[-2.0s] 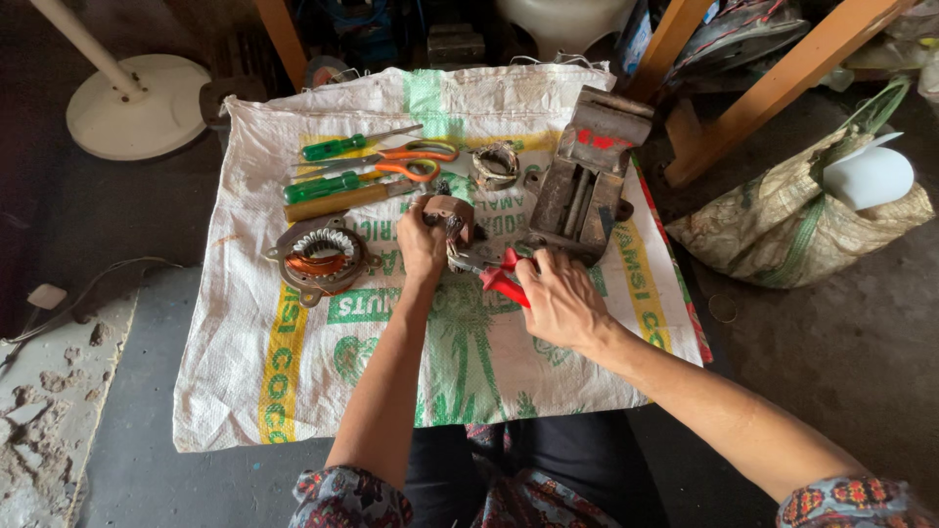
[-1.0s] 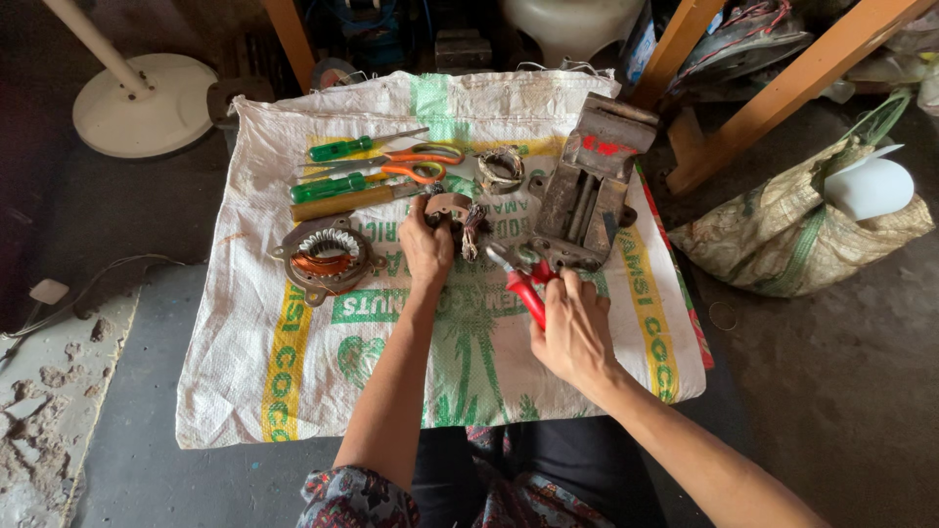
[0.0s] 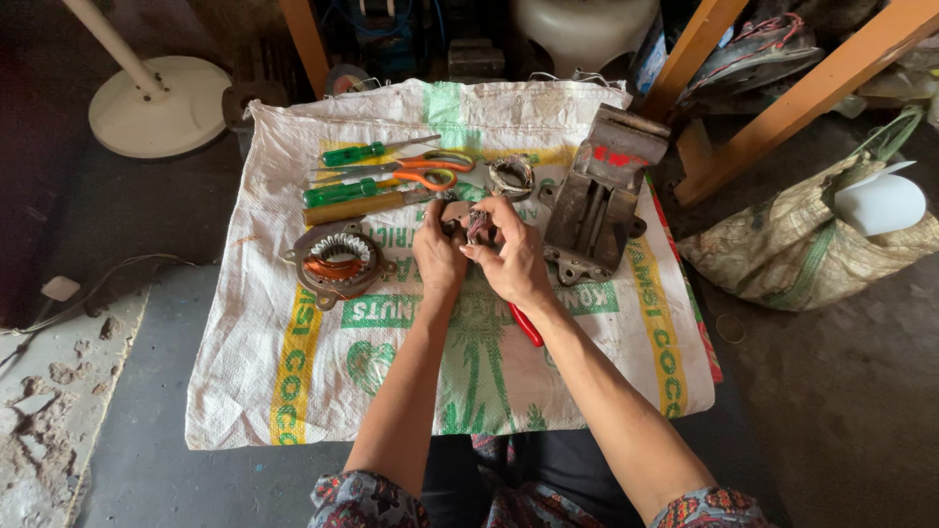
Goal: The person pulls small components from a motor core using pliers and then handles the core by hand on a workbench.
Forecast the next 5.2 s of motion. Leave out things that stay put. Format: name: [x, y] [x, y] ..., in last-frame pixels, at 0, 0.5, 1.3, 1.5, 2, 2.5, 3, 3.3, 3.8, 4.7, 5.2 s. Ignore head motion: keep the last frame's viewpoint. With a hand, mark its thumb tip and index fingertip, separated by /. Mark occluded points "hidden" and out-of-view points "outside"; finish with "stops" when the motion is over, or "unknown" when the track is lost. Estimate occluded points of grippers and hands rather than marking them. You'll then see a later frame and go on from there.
tangled dark wire winding: [478, 227] [488, 211] [493, 213] [488, 207] [494, 215] [490, 220] [491, 217] [484, 214] [491, 221] [486, 221] [484, 227]
left hand: [453, 235]/[448, 201] [463, 231]/[456, 199] [458, 227]/[448, 195] [458, 232]/[450, 195] [456, 232]/[452, 202] [460, 232]/[455, 205] [458, 233]/[455, 206] [458, 234]/[451, 202] [461, 222]/[446, 195] [465, 223]/[452, 182] [466, 222]/[457, 186]
right hand: [465, 248]/[475, 215] [485, 219]/[485, 195] [482, 233]/[473, 206] [482, 215]/[471, 207] [486, 241]/[477, 217] [472, 243]/[475, 213] [471, 240]/[477, 216] [470, 232]/[477, 209] [482, 238]/[502, 231] [484, 246]/[505, 226] [495, 252]/[503, 245]

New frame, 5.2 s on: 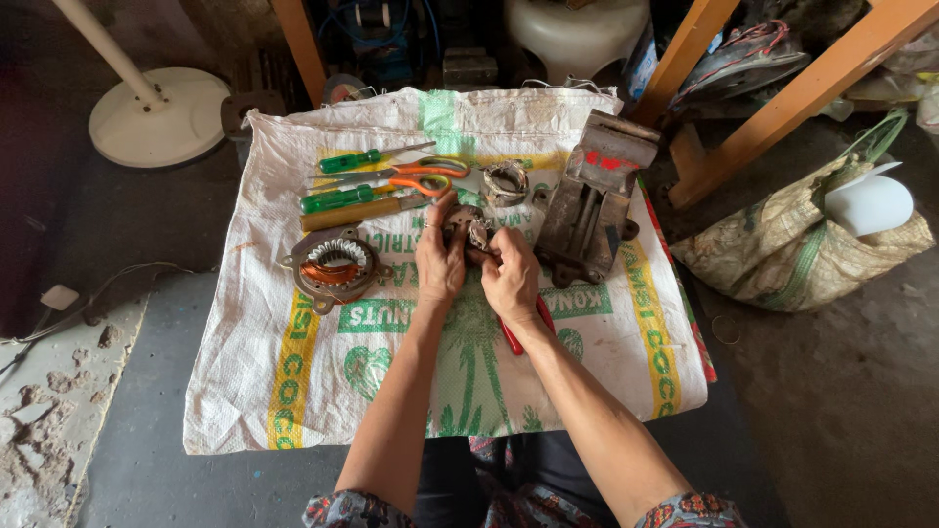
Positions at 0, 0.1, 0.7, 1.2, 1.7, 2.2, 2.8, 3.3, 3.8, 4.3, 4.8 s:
red-handled pliers: [518, 308] [518, 308] [518, 308] [518, 308] [518, 308] [506, 288] [523, 279] [520, 280] [519, 279] [514, 280] [510, 285]
tangled dark wire winding: [478, 232] [477, 231] [479, 226] [480, 224] [479, 225] [478, 225] [471, 217] [460, 210] [458, 212] stops
left hand: [461, 227]/[451, 192] [461, 227]/[450, 194] [455, 233]/[444, 189] [453, 247]/[440, 194] [458, 237]/[442, 202] [453, 239]/[435, 200] [447, 244]/[437, 203] [448, 237]/[426, 196] [445, 242]/[431, 203] stops
right hand: [490, 256]/[498, 249] [478, 251]/[496, 249] [486, 254]/[499, 243] [480, 243]/[496, 236] [477, 247]/[492, 237] [494, 315]/[523, 275] [510, 287]/[515, 279] [524, 328]/[514, 317] [533, 317]/[536, 298] [529, 323]/[535, 287] [530, 317]/[528, 298]

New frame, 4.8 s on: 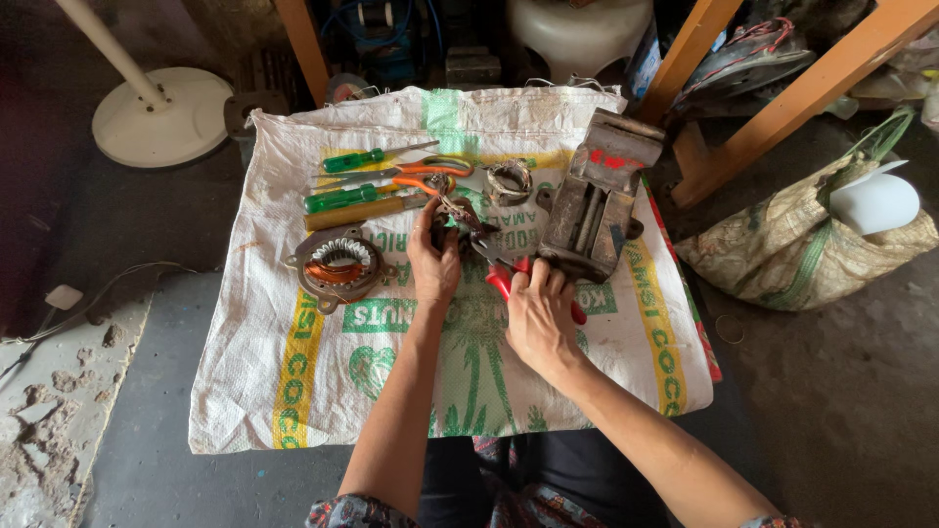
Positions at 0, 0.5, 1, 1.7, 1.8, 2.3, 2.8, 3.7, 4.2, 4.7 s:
tangled dark wire winding: [456, 208] [458, 202] [460, 201] [462, 199] [462, 198] [460, 197] [463, 199] [474, 196] [475, 197] [467, 198]
right hand: [532, 311]/[531, 292] [527, 309]/[523, 309] [534, 306]/[522, 305] [542, 306]/[540, 271] [547, 301]/[542, 271] [540, 295]/[540, 262] [532, 277]/[532, 258] [533, 298]/[535, 293] [535, 313]/[529, 310] [540, 309]/[536, 267]

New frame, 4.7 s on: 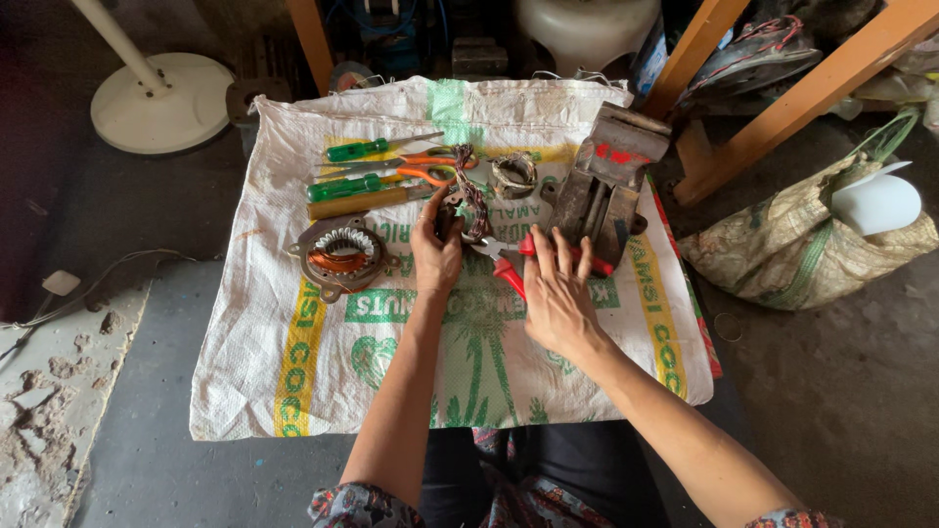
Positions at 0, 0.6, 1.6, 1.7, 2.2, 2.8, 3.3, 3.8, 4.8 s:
red-handled pliers: [519, 261] [514, 258] [512, 273] [509, 274] [520, 268] [548, 250] [556, 254] [533, 260] [534, 268]
small brown motor core: [455, 219] [455, 220] [460, 226] [458, 228] stops
tangled dark wire winding: [471, 194] [473, 193] [480, 198] [473, 200] [470, 218] [543, 189] [543, 193] [529, 198] [529, 198]
left hand: [460, 224]/[448, 184] [461, 215]/[449, 185] [452, 208]/[452, 204] [434, 201]/[445, 208] [438, 200]/[449, 199] [432, 207]/[435, 194] [425, 211]/[437, 199] [434, 208]/[446, 201] [459, 212]/[452, 202]
right hand: [544, 307]/[541, 265] [532, 281]/[532, 264] [522, 299]/[531, 296] [529, 309]/[530, 302] [544, 308]/[532, 307] [547, 282]/[528, 260] [562, 278]/[553, 262] [540, 277]/[522, 260] [542, 280]/[537, 284]

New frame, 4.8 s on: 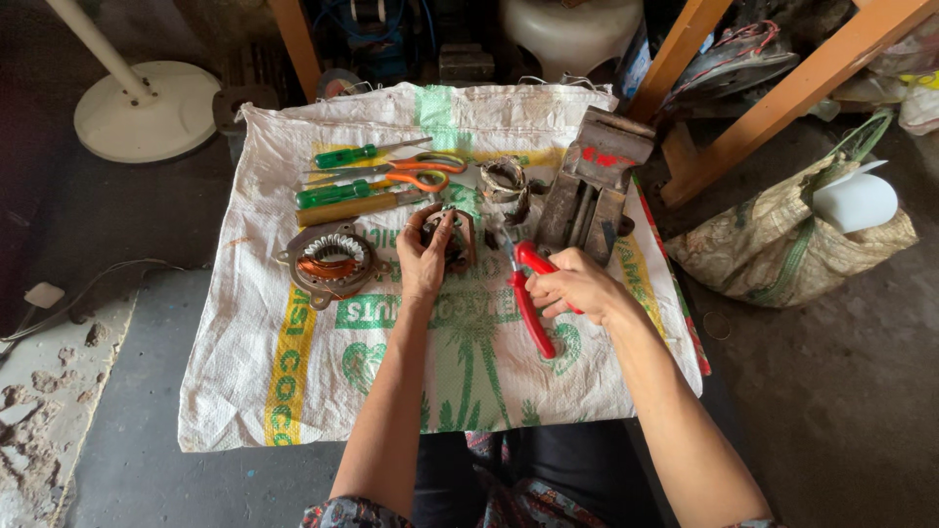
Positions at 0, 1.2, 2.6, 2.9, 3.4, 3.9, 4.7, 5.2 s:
small brown motor core: [449, 239] [461, 247] [469, 226] [477, 226] [465, 226] [483, 226] [466, 232] [457, 235]
tangled dark wire winding: [518, 202] [436, 178] stops
left hand: [451, 217]/[444, 207] [426, 221]/[418, 205] [479, 225]/[454, 211] [482, 221]/[456, 195] [448, 209]/[451, 199] [506, 205]/[473, 204] [428, 209]/[434, 203] [417, 198]/[430, 208]
right hand: [534, 284]/[529, 287] [465, 179]/[462, 151] [513, 288]/[530, 251] [516, 302]/[540, 271] [527, 292]/[543, 292] [521, 293]/[545, 292] [530, 290]/[544, 284] [517, 315]/[521, 304]

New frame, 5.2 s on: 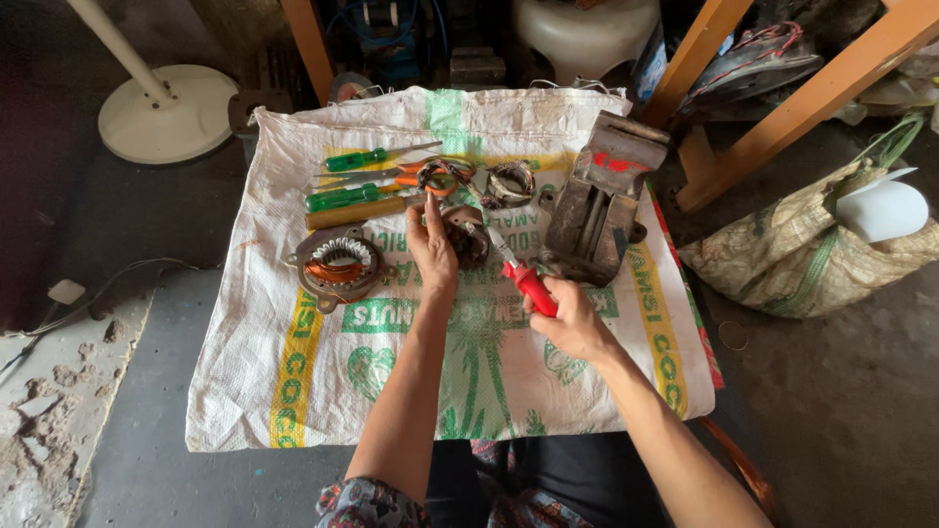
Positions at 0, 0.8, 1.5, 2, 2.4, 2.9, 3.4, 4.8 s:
red-handled pliers: [530, 285] [528, 249] [536, 256] [537, 261] [534, 259] [547, 267] [536, 261] [527, 277]
left hand: [425, 201]/[439, 210] [433, 206]/[449, 201] [447, 204]/[469, 216] [443, 205]/[466, 232] [443, 199]/[470, 226] [444, 203]/[461, 228] [444, 204]/[470, 217] [447, 205]/[467, 222]
right hand: [523, 318]/[527, 307] [567, 282]/[555, 241] [585, 279]/[560, 258] [588, 277]/[577, 269] [570, 265]/[555, 254] [579, 296]/[568, 274] [567, 274]/[567, 269] [545, 312]/[544, 307]

